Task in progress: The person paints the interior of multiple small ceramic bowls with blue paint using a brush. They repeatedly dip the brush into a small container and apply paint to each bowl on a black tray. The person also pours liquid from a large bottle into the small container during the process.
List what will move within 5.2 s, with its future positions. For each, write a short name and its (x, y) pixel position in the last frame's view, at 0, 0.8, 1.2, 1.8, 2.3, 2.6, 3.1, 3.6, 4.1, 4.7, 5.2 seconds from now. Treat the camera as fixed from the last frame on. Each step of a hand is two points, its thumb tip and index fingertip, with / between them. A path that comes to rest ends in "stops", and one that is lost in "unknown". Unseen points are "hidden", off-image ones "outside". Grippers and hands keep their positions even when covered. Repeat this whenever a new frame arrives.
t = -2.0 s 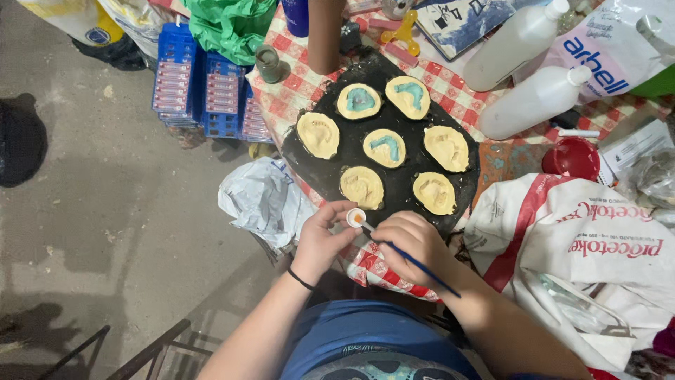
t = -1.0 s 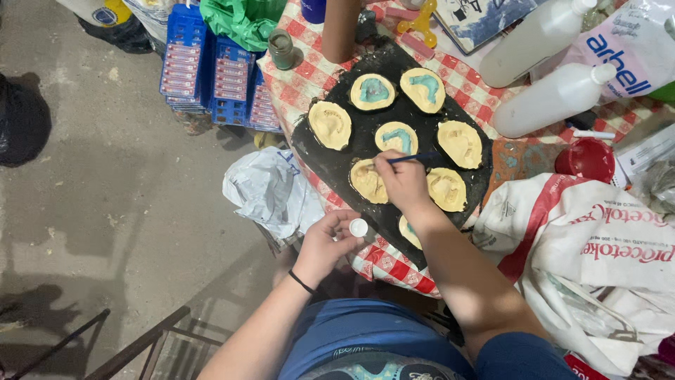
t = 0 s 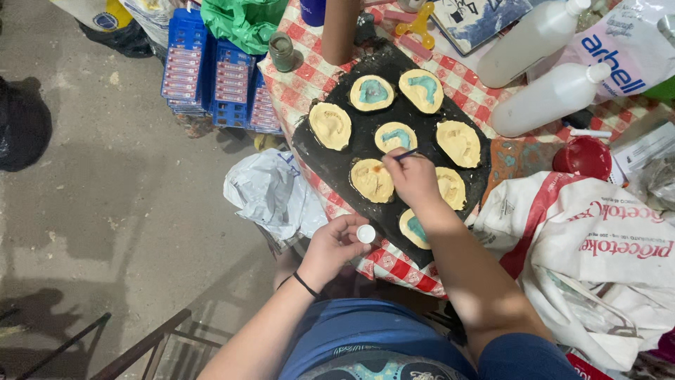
small white bottle cap: (366, 233) (363, 237) (363, 235) (367, 237) (363, 236) (358, 227) (361, 217) (361, 221) (363, 225) stops
blue-handled paintbrush: (398, 157) (391, 147) (385, 171) (393, 161) (382, 154) (403, 160) (415, 252) (401, 165) (405, 173) (418, 157) (393, 157)
left hand: (372, 250)/(368, 224) (368, 253)/(365, 227) (368, 253)/(366, 228) (373, 254)/(369, 228) (368, 253)/(365, 227) (362, 242)/(356, 215) (369, 231)/(360, 206) (368, 237)/(360, 209) (370, 240)/(363, 215) stops
right hand: (386, 158)/(388, 162) (384, 143)/(383, 146) (362, 172)/(362, 174) (378, 165)/(378, 169) (369, 160)/(375, 164) (394, 158)/(391, 162) (382, 237)/(375, 231) (389, 167)/(392, 172) (397, 177)/(396, 181) (398, 156)/(394, 162) (378, 160)/(379, 159)

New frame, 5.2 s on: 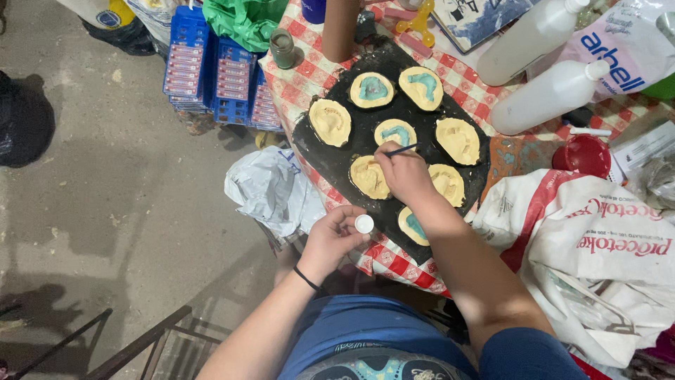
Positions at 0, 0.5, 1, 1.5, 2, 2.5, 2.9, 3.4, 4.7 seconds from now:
blue-handled paintbrush: (393, 153) (382, 148) (374, 141) (404, 195) (393, 193) (422, 189) (424, 250) (408, 173) (377, 165)
right hand: (378, 156)/(379, 155) (368, 160)/(372, 163) (360, 146)/(358, 156) (384, 193)/(385, 197) (373, 187)/(370, 185) (400, 188)/(401, 196) (391, 237)/(385, 241) (392, 173)/(391, 181) (369, 168)/(381, 175)

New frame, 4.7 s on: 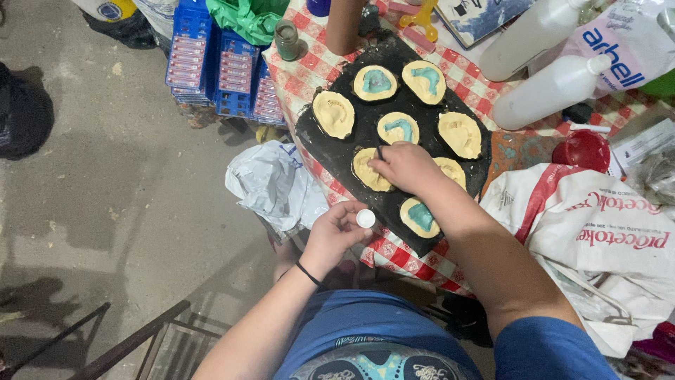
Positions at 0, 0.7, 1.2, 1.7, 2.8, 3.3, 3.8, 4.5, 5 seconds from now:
small white bottle cap: (366, 218) (365, 220) (365, 218) (366, 213) (372, 180) (367, 162) (377, 151) (375, 177) (375, 181)
blue-handled paintbrush: (380, 156) (426, 137) (424, 131) (396, 136) (424, 207) (413, 166) (479, 110) (429, 117) (425, 117)
left hand: (370, 233)/(364, 210) (370, 235)/(363, 209) (369, 233)/(363, 207) (371, 228)/(366, 203) (379, 196)/(375, 171) (370, 177)/(371, 153) (383, 163)/(380, 137) (378, 191)/(376, 168) (377, 195)/(377, 172)
right hand: (372, 159)/(384, 166) (408, 141)/(406, 147) (402, 135)/(397, 141) (380, 141)/(376, 145) (395, 189)/(387, 186) (395, 158)/(388, 159) (445, 109)/(438, 116) (405, 120)/(405, 128) (402, 117)/(400, 124)

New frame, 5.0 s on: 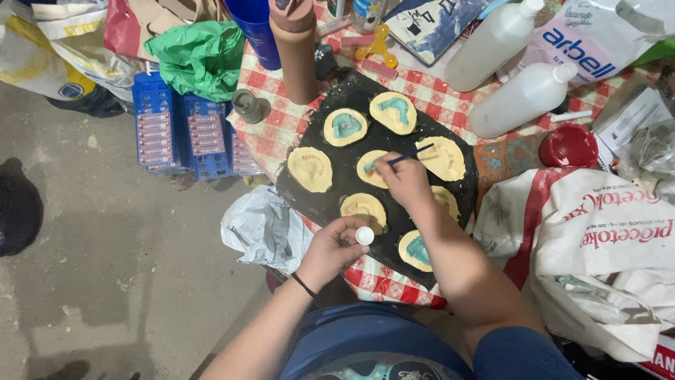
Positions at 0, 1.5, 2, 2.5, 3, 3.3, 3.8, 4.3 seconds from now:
small white bottle cap: (365, 235) (368, 205) (362, 217) (361, 225) (365, 228) stops
blue-handled paintbrush: (401, 158) (415, 217) (410, 156) (405, 164) (404, 168) (398, 156) (406, 167) (422, 157)
left hand: (370, 250)/(365, 225) (375, 219)/(367, 194) (367, 230)/(360, 206) (369, 238)/(360, 215) (373, 242)/(365, 217) stops
right hand: (378, 163)/(377, 170) (386, 210)/(381, 213) (386, 158)/(383, 160) (388, 164)/(386, 161) (391, 166)/(391, 166) (391, 164)/(394, 167) (396, 171)/(398, 176) (405, 160)/(404, 165)

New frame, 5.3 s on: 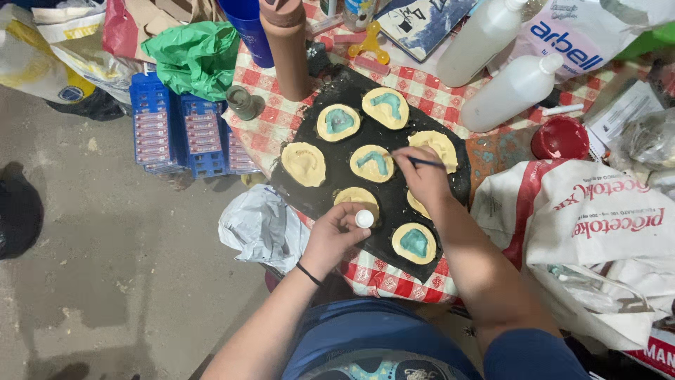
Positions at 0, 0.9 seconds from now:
small white bottle cap: (364, 218) (373, 200)
blue-handled paintbrush: (416, 160) (415, 218)
left hand: (370, 232)/(362, 209) (379, 214)/(373, 192)
right hand: (400, 156)/(395, 155) (388, 207)/(384, 211)

